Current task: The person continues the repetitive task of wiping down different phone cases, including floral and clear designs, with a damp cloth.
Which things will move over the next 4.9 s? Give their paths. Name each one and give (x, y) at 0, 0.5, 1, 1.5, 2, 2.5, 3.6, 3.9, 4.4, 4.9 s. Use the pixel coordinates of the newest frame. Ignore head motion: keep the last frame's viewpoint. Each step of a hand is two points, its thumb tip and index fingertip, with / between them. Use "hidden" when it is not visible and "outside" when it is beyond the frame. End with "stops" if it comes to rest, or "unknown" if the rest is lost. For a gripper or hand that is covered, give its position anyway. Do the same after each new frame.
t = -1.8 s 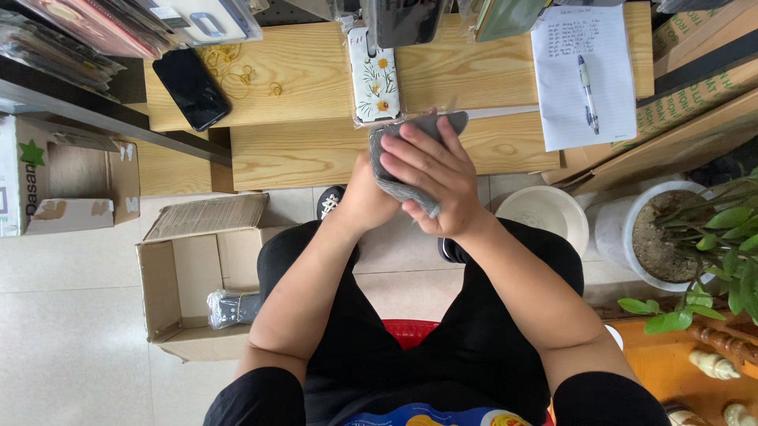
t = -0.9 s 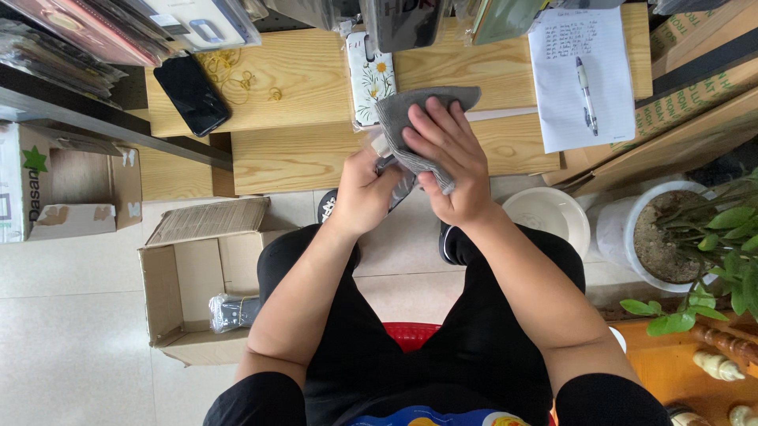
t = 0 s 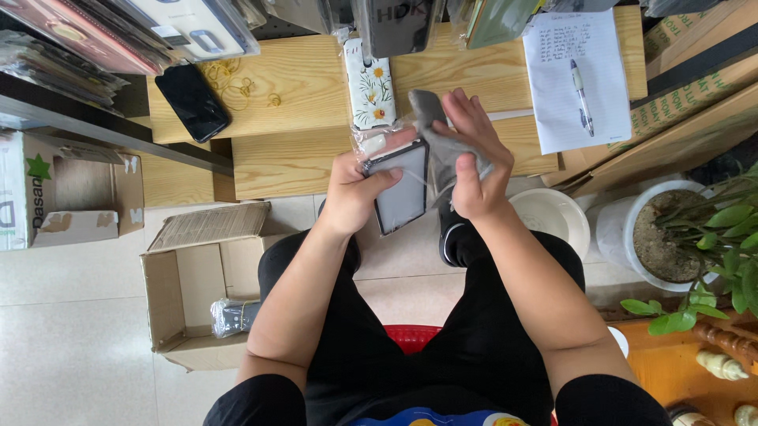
gray cleaning cloth: (444, 144) (400, 151) (414, 150) (423, 144) (452, 155) (406, 144) (407, 137) (406, 140) (422, 142) (450, 149)
blue floral phone case in plastic sleeve: (398, 185) (398, 208) (392, 213) (395, 208) (389, 201) (399, 207) (400, 207) (395, 209) (393, 209) (381, 194)
left hand: (409, 167)/(416, 146) (413, 172)/(411, 115) (412, 188)/(427, 144) (410, 197)/(419, 154) (398, 191)/(404, 130) (410, 176)/(422, 137) (415, 184)/(431, 154) (416, 187)/(430, 162) (401, 193)/(408, 144) (389, 184)/(392, 111)
right hand: (464, 164)/(432, 129) (404, 228)/(374, 163) (398, 224)/(372, 169) (435, 196)/(404, 160) (471, 171)/(435, 145) (400, 191)/(389, 138) (403, 187)/(382, 153) (405, 198)/(380, 164) (435, 183)/(407, 158) (470, 137)/(440, 126)

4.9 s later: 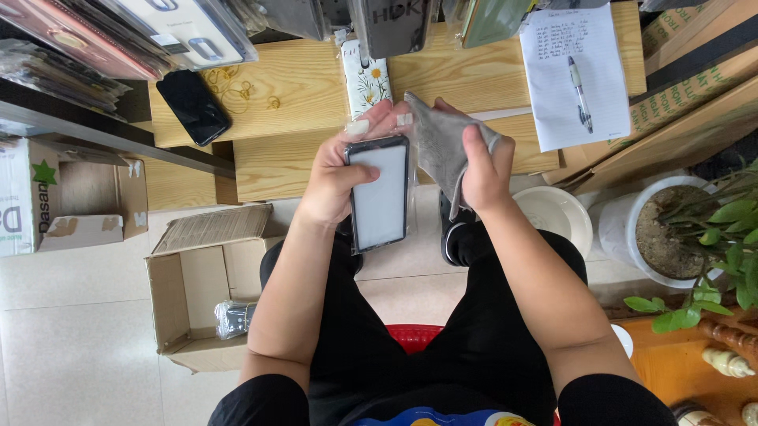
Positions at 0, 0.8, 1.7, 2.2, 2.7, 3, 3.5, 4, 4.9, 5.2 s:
gray cleaning cloth: (447, 147) (426, 143) (421, 134) (470, 122) (409, 139) (403, 137) (444, 152) (421, 146) (409, 130) (447, 138)
blue floral phone case in plastic sleeve: (379, 193) (404, 190) (402, 199) (406, 201) (397, 210) (396, 214) (377, 184) (393, 188) (403, 198) (410, 204)
left hand: (386, 183)/(388, 111) (409, 185)/(413, 127) (400, 195)/(401, 120) (407, 187)/(407, 114) (407, 189)/(412, 133) (408, 195)/(414, 152) (381, 169)/(376, 100) (396, 169)/(399, 117) (399, 194)/(401, 122) (404, 200)/(423, 132)
right hand: (467, 135)/(437, 124) (431, 149)/(427, 109) (423, 161)/(412, 124) (480, 141)/(466, 98) (410, 185)/(390, 151) (397, 193)/(377, 159) (462, 140)/(435, 126) (429, 160)/(412, 136) (412, 168)/(400, 123) (466, 112)/(440, 94)

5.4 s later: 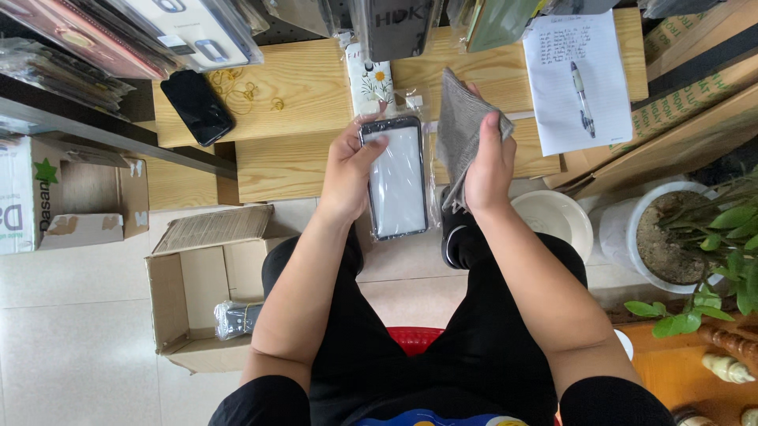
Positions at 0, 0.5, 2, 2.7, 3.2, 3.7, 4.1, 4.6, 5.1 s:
gray cleaning cloth: (463, 127) (409, 152) (408, 177) (400, 168) (423, 158) (392, 174) (437, 145) (377, 179) (430, 137)
blue floral phone case in plastic sleeve: (396, 176) (364, 151) (344, 113) (349, 107) (371, 113) (331, 101) (367, 109) (358, 118) (421, 143)
left hand: (386, 137)/(389, 116) (332, 111)/(343, 115) (302, 106)/(302, 99) (351, 131)/(347, 125) (379, 133)/(376, 126) (337, 117)/(334, 112) (371, 133)/(367, 128) (320, 121)/(358, 116) (400, 144)/(434, 145)
right hand: (494, 117)/(475, 93) (408, 173)/(396, 136) (426, 140)/(418, 145) (416, 169)/(406, 156) (442, 142)/(424, 122) (398, 171)/(385, 161) (468, 128)/(454, 130) (357, 245)/(338, 205) (399, 195)/(397, 140)

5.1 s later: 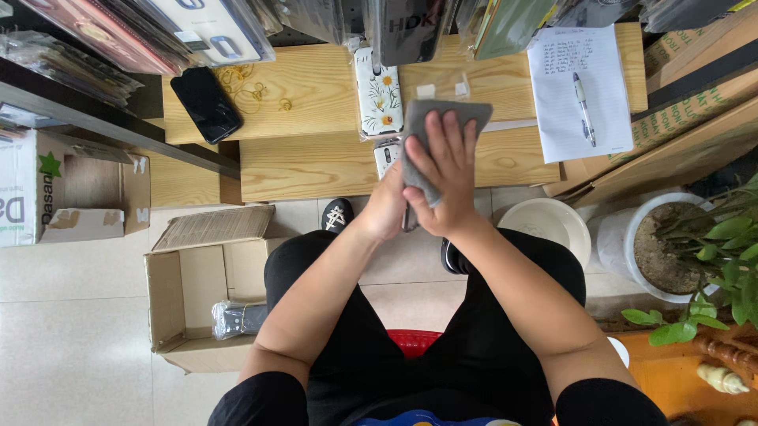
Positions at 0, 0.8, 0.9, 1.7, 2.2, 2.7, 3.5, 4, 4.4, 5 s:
gray cleaning cloth: (438, 142) (469, 157) (415, 183) (503, 114) (388, 158) (437, 157) (481, 122) (451, 130) (437, 128) (400, 122)
blue floral phone case in plastic sleeve: (429, 148) (396, 132) (386, 130) (426, 150) (381, 110) (356, 126) (383, 88) (387, 77) stops
left hand: (409, 148)/(441, 150) (378, 120)/(382, 124) (365, 114)/(372, 118) (403, 145)/(410, 125) (345, 120)/(356, 93) (343, 130)/(340, 92) (367, 88)/(345, 61) (422, 122)/(423, 113) (406, 106)/(399, 116) (394, 105)/(391, 112)
right hand: (406, 198)/(406, 144) (490, 188)/(462, 122) (433, 240)/(399, 181) (509, 146)/(507, 91) (372, 220)/(355, 179) (462, 131)/(451, 168) (516, 97)/(500, 107) (468, 117)/(461, 110) (464, 121)/(456, 114) (415, 171)/(421, 130)

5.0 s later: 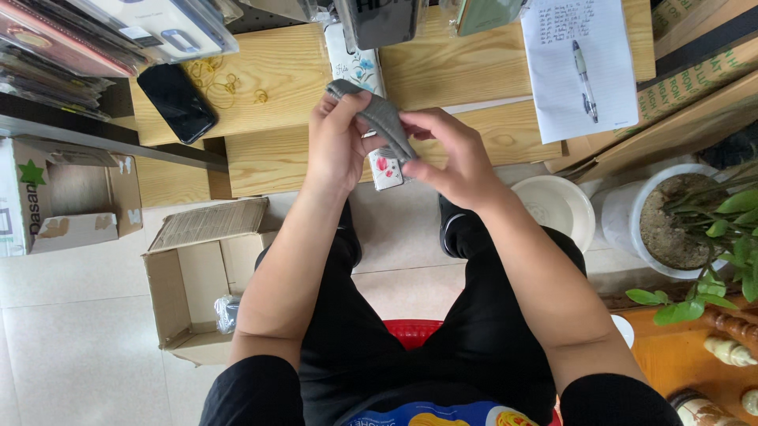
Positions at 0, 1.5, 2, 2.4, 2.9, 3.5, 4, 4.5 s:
gray cleaning cloth: (377, 116) (398, 130) (397, 128) (404, 147) (468, 128) (457, 119) (483, 145) (476, 264)
pink tulip phone case in plastic sleeve: (385, 163) (385, 163) (385, 163) (385, 163) (385, 163) (385, 144) (433, 203) (398, 362)
left hand: (370, 97)/(368, 104) (387, 118)/(383, 108) (388, 126)/(372, 111) (385, 107)/(368, 106) (416, 159)/(401, 170) (399, 183)/(370, 172) (446, 222)/(436, 208) (410, 294)/(403, 268)
right hand: (394, 171)/(400, 124) (443, 129)/(448, 119) (448, 132)/(454, 120) (450, 129)/(393, 118) (476, 91)/(496, 128) (466, 92)/(487, 132) (511, 114)/(511, 152) (499, 245)/(492, 242)

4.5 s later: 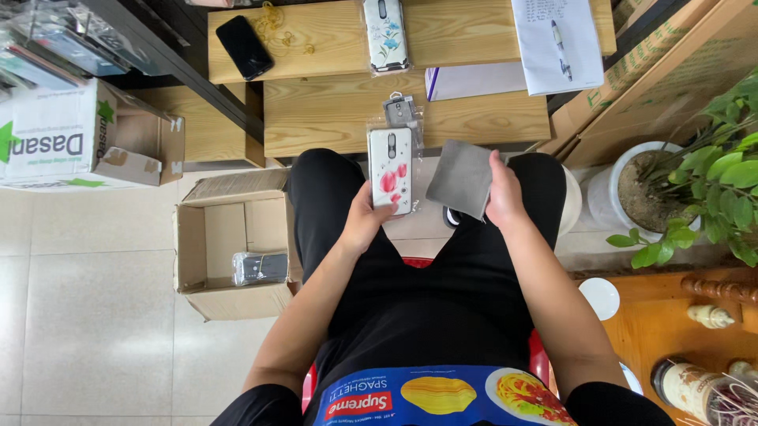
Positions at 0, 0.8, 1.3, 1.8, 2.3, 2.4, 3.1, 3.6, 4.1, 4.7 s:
gray cleaning cloth: (462, 178) (407, 190) (382, 248) (465, 252) (383, 251) (382, 259) (417, 229) (472, 192) (389, 264) (441, 228)
pink tulip phone case in plastic sleeve: (390, 170) (372, 354) (320, 384) outside outside outside outside outside outside outside
left hand: (400, 210)/(395, 188) (409, 263)/(408, 212) (336, 220)/(344, 176) (370, 240)/(365, 191) (337, 227)/(365, 189) (341, 223)/(352, 178) (392, 243)/(406, 205) (372, 239)/(379, 187) (323, 226)/(375, 173) (396, 263)/(391, 207)
right hand: (483, 151)/(477, 162) (384, 227)/(386, 179) (365, 315)/(347, 277) (497, 295)/(455, 219) (379, 313)/(351, 263) (399, 311)/(361, 265) (388, 277)/(382, 215) (501, 193)/(474, 143) (382, 320)/(361, 256) (471, 254)/(440, 171)

